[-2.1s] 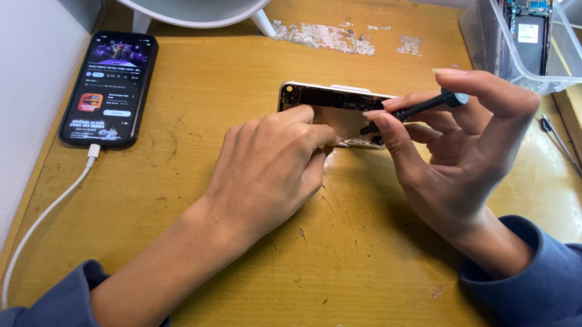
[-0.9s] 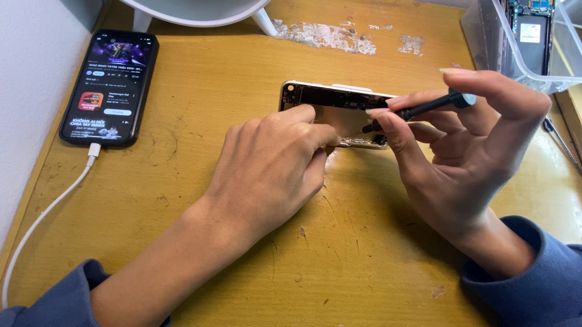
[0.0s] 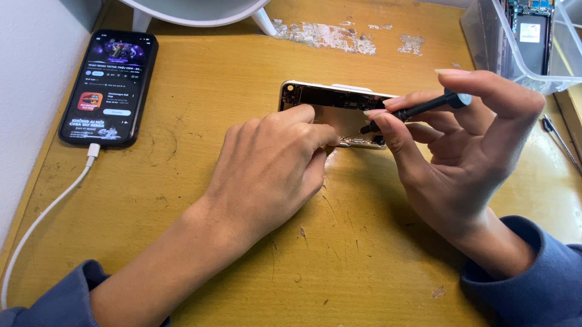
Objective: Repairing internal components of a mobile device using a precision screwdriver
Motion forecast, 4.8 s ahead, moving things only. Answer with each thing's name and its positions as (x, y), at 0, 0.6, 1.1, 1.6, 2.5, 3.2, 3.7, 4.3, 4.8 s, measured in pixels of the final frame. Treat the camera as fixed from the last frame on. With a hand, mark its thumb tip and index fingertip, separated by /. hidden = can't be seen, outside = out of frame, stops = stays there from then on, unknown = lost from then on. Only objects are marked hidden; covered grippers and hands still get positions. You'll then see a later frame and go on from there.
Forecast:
black precision screwdriver: (415, 110) (414, 111) (414, 112) (413, 113) (414, 112) (414, 113) (414, 111) (402, 101) (383, 89)
left hand: (318, 152)/(321, 153) (324, 150)/(325, 150) (324, 150)/(323, 151) (324, 151)/(324, 154) (318, 155)/(328, 154) (321, 153)/(329, 152) (322, 152)/(330, 152) (323, 151)/(328, 153) (322, 151)/(333, 149)
right hand: (379, 115)/(457, 86) (380, 116)/(458, 86) (380, 117)/(456, 90) (379, 116)/(455, 89) (380, 117)/(457, 89) (380, 117)/(458, 88) (379, 116)/(455, 86) (371, 111)/(433, 62) (371, 102)/(410, 32)

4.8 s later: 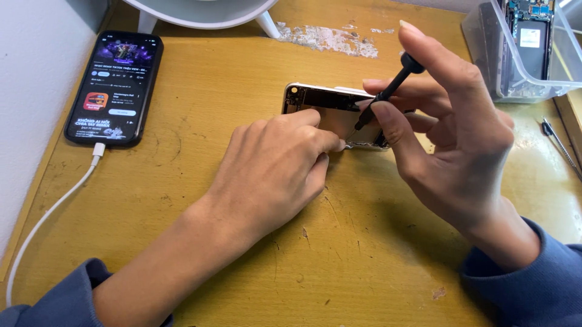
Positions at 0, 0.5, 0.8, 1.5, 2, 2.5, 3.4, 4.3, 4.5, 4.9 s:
black precision screwdriver: (387, 94) (384, 97) (382, 99) (385, 97) (385, 99) (379, 109) (456, 131) (413, 236) (410, 239) (407, 239)
left hand: (325, 153)/(336, 152) (319, 152)/(318, 159) (318, 151)/(319, 159) (319, 151)/(326, 157) (322, 143)/(326, 146) (308, 130)/(308, 138) (296, 141)/(316, 138) (301, 127)/(312, 131) stops
right hand: (375, 106)/(413, 38) (381, 83)/(412, 47) (380, 82)/(405, 48) (378, 84)/(408, 42) (364, 106)/(413, 49) (347, 121)/(397, 74) (436, 131)/(509, 77) (380, 266)/(383, 255) (378, 264)/(375, 257) (372, 260)/(377, 254)

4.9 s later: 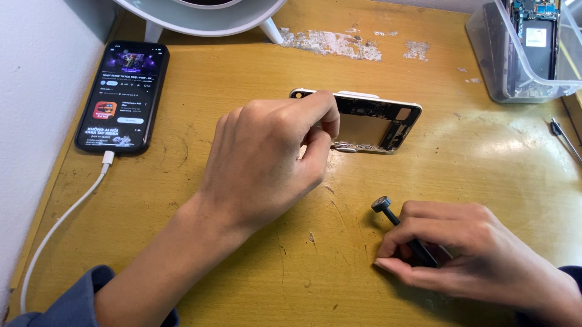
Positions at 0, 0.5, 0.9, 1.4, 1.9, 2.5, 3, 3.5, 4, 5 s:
black precision screwdriver: (416, 243) (432, 185) (429, 179) (458, 194) (457, 166) (484, 142) (503, 151) (497, 154) (474, 184) (419, 164)
tiny screw: hidden (384, 181) (379, 167) hidden hidden (384, 152) (380, 157) (379, 155) (381, 153) hidden
left hand: (307, 137)/(317, 136) (363, 169)/(383, 182) (360, 157)/(385, 170) (352, 165)/(398, 178) (381, 169)/(388, 182) (372, 150)/(379, 158) (373, 151)/(382, 161) (375, 152)/(383, 161) (376, 153)/(381, 157) (336, 150)/(327, 168)
right hand: (380, 265)/(385, 259) (384, 181)/(401, 177) (384, 169)/(399, 162) (415, 187)/(402, 179) (387, 185)/(409, 179) (471, 151)/(506, 92) (471, 148)/(487, 138) (462, 144)/(471, 149) (524, 178)/(430, 164) (389, 173)/(455, 138)

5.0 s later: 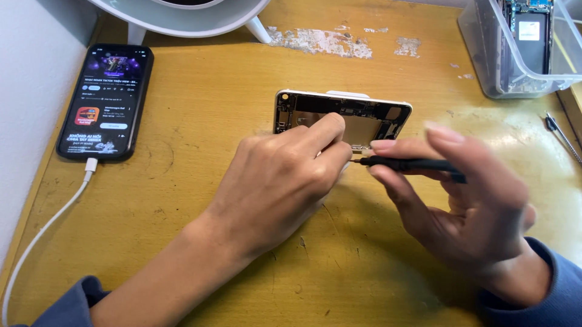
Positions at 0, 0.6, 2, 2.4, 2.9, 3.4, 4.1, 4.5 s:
black precision screwdriver: (409, 164) (366, 170) (386, 110) (380, 116) (381, 113) (381, 112) (379, 119) (381, 120)
left hand: (326, 151)/(317, 170) (336, 154)/(315, 160) (316, 167)/(349, 161) (314, 163)/(346, 155) (313, 159)/(343, 158) (312, 151)/(329, 150) (303, 153)/(328, 153) (307, 155)/(327, 151)
right hand: (380, 174)/(445, 138) (358, 174)/(382, 164) (356, 129)/(418, 71) (350, 133)/(406, 83) (352, 130)/(407, 78) (352, 129)/(409, 74) (352, 135)/(403, 91) (353, 134)/(405, 91)

